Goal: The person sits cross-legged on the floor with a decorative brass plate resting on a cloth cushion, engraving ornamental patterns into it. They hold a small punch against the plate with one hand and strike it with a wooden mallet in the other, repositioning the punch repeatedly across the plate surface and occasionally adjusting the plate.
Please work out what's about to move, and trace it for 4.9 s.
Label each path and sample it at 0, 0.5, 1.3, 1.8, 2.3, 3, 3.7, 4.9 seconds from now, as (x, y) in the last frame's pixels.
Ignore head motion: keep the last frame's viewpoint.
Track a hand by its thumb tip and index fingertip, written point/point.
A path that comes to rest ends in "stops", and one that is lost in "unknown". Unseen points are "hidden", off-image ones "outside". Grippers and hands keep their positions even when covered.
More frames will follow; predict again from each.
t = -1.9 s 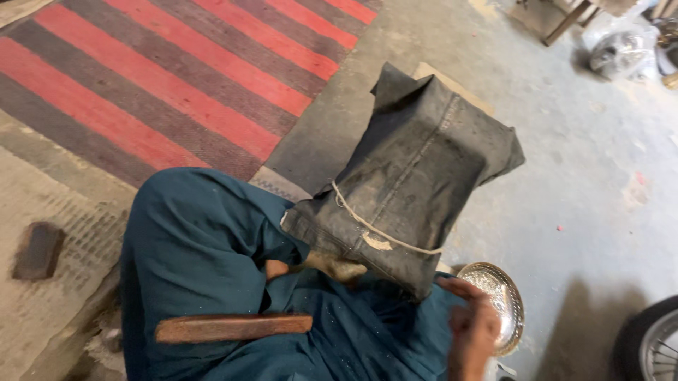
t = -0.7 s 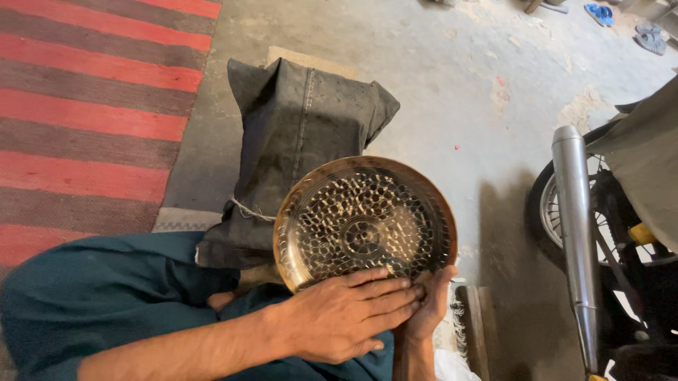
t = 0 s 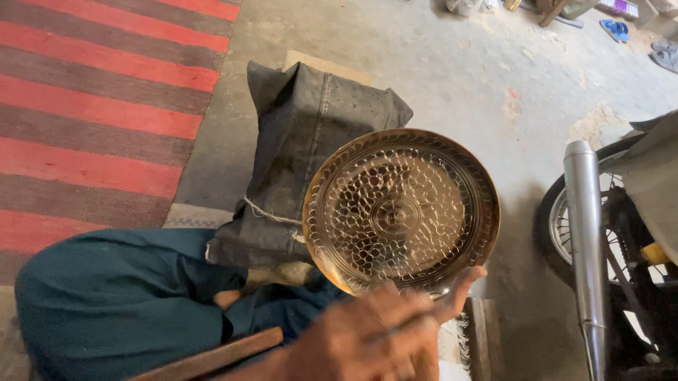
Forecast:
large engraved brass plate: (400, 215) (378, 202) (325, 160) (320, 177) stops
wooden mallet stick: (212, 359) (212, 359) (212, 359) (212, 359) (212, 359) (212, 359) (212, 359) (234, 359)
beige string loop: (272, 216) (272, 216) (317, 219) (323, 209) (316, 158) (328, 145) (318, 151) (315, 149)
left hand: (410, 362)/(427, 329) (404, 333)/(414, 275) (265, 156)/(265, 137) (262, 165)/(260, 146) (261, 148)/(258, 147) (281, 130)/(282, 126) (265, 143)/(264, 144) outside/(234, 346)
right hand: (489, 271)/(465, 228) (470, 248)/(450, 212) (373, 207)/(373, 203) (377, 206)/(380, 208) (368, 169)/(372, 167) (379, 154)/(378, 156) (377, 132)/(374, 155) (370, 217)/(367, 209)

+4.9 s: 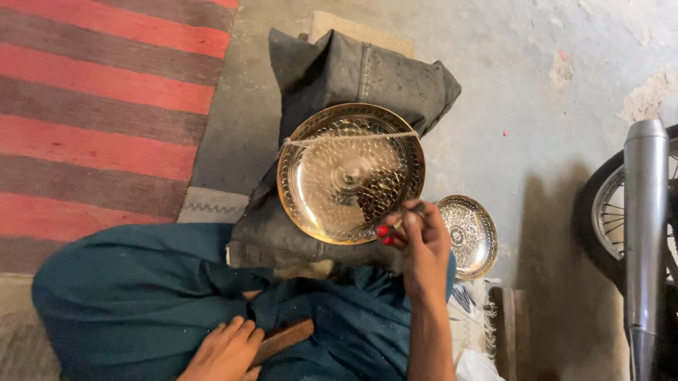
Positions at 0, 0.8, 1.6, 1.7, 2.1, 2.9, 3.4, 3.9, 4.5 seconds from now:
wooden mallet stick: (260, 350) (242, 256) (283, 188) (280, 183) (309, 171) (288, 175) (297, 172) (289, 168) (289, 164)
small metal punch: (405, 215) (357, 192) (357, 192) (357, 192) (356, 191) (354, 197) stops
left hand: (257, 373)/(258, 334) (243, 284)/(236, 233) (255, 202)/(294, 146) (259, 188)/(305, 144) (280, 194)/(311, 132) (274, 168)/(314, 142) (277, 172)/(314, 134) (273, 163)/(317, 137) (274, 159)/(322, 136)
right hand: (410, 216)/(406, 206) (354, 198)/(356, 185) (349, 197)/(356, 181) (349, 197)/(359, 179) (348, 197)/(357, 180) (346, 197)/(351, 193) (347, 198)/(351, 185) stops

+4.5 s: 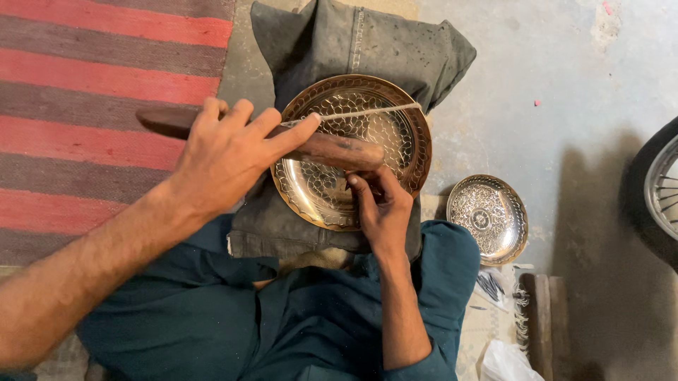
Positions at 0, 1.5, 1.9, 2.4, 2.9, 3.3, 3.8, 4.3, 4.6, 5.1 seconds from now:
wooden mallet stick: (262, 138) (256, 172) (259, 169) (263, 171) (272, 163) (275, 157) (262, 162) (267, 168) (280, 181) (267, 171)
left hand: (269, 141)/(314, 110) (256, 178)/(289, 134) (259, 177)/(290, 135) (257, 174)/(289, 137) (267, 176)/(284, 130) (264, 174)/(288, 128) (257, 165)/(292, 125) (251, 202)/(264, 145) (265, 212)/(281, 155) (270, 182)/(300, 131)

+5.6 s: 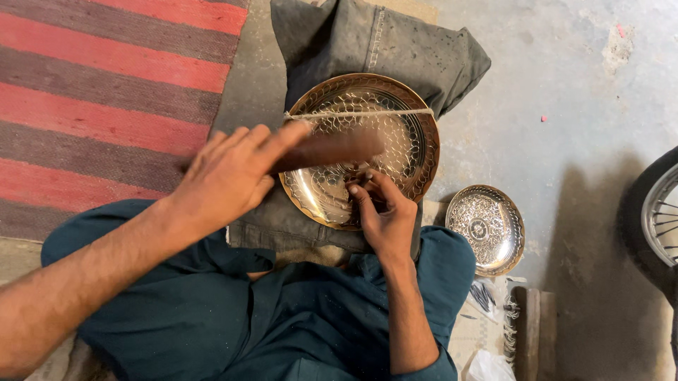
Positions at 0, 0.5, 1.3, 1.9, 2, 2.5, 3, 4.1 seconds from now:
wooden mallet stick: (284, 156) (273, 154) (285, 148) (288, 152) (292, 144) (274, 156) (271, 215) (256, 200)
small metal punch: (362, 181) (361, 183) (361, 181) (365, 178) (364, 180) (372, 173) (349, 179) (355, 181)
left hand: (260, 156)/(304, 128) (268, 166)/(302, 126) (269, 164)/(299, 117) (273, 179)/(294, 123) (272, 175)/(296, 119) (248, 181)/(273, 125) (266, 249)/(259, 193) (256, 206)/(273, 156)
right hand: (355, 189)/(364, 170) (354, 189)/(359, 173) (356, 190)/(362, 168) (358, 186)/(360, 165) (357, 186)/(359, 167) (364, 178)/(365, 167) (349, 190)/(347, 173) (349, 190)/(350, 176)

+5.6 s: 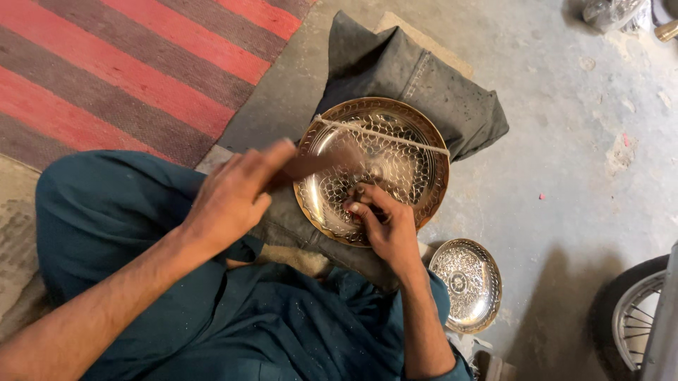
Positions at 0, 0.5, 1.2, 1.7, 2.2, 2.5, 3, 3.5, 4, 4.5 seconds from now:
wooden mallet stick: (286, 170) (283, 167) (163, 344) (200, 332) (200, 332) (200, 332) (200, 332) (223, 326) (203, 237) (237, 184)
small metal punch: (357, 196) (353, 194) (463, 210) (428, 207) (434, 209) (449, 219) (473, 201) (368, 192) (332, 177) (331, 180)
beige string loop: (382, 135) (382, 135) (382, 135) (382, 135) (368, 160) (377, 168) (391, 132) stops
left hand: (260, 191)/(292, 150) (258, 191)/(282, 145) (171, 348)/(196, 305) (302, 186)/(292, 177) (308, 138)/(306, 121) (310, 119)/(319, 112) (307, 114)/(309, 109) (224, 343)/(236, 306) (219, 267)/(215, 222) (236, 214)/(255, 153)
right hand: (355, 207)/(353, 189) (350, 206)/(351, 189) (458, 209)/(459, 193) (421, 211)/(423, 197) (433, 211)/(433, 200) (432, 216)/(428, 207) (460, 201)/(465, 204) (365, 193)/(369, 188) (329, 191)/(330, 172) (331, 187)/(334, 170)

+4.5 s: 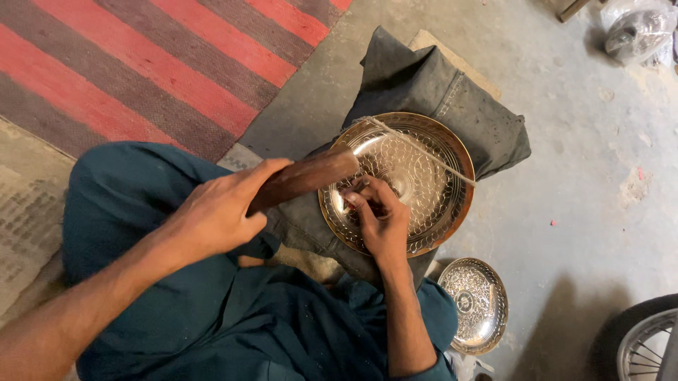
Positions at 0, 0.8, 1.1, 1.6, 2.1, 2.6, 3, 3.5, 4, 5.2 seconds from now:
wooden mallet stick: (278, 188) (259, 165) (273, 161) (277, 163) (268, 162) (277, 157) (293, 146) (265, 215) (260, 195) (266, 180)
left hand: (261, 215)/(286, 157) (262, 166)/(309, 136) (269, 176)/(307, 128) (272, 174)/(310, 135) (263, 160)/(311, 134) (276, 179)/(309, 129) (278, 174)/(295, 114) (261, 249)/(263, 189) (246, 209)/(277, 156) (257, 178)/(293, 147)

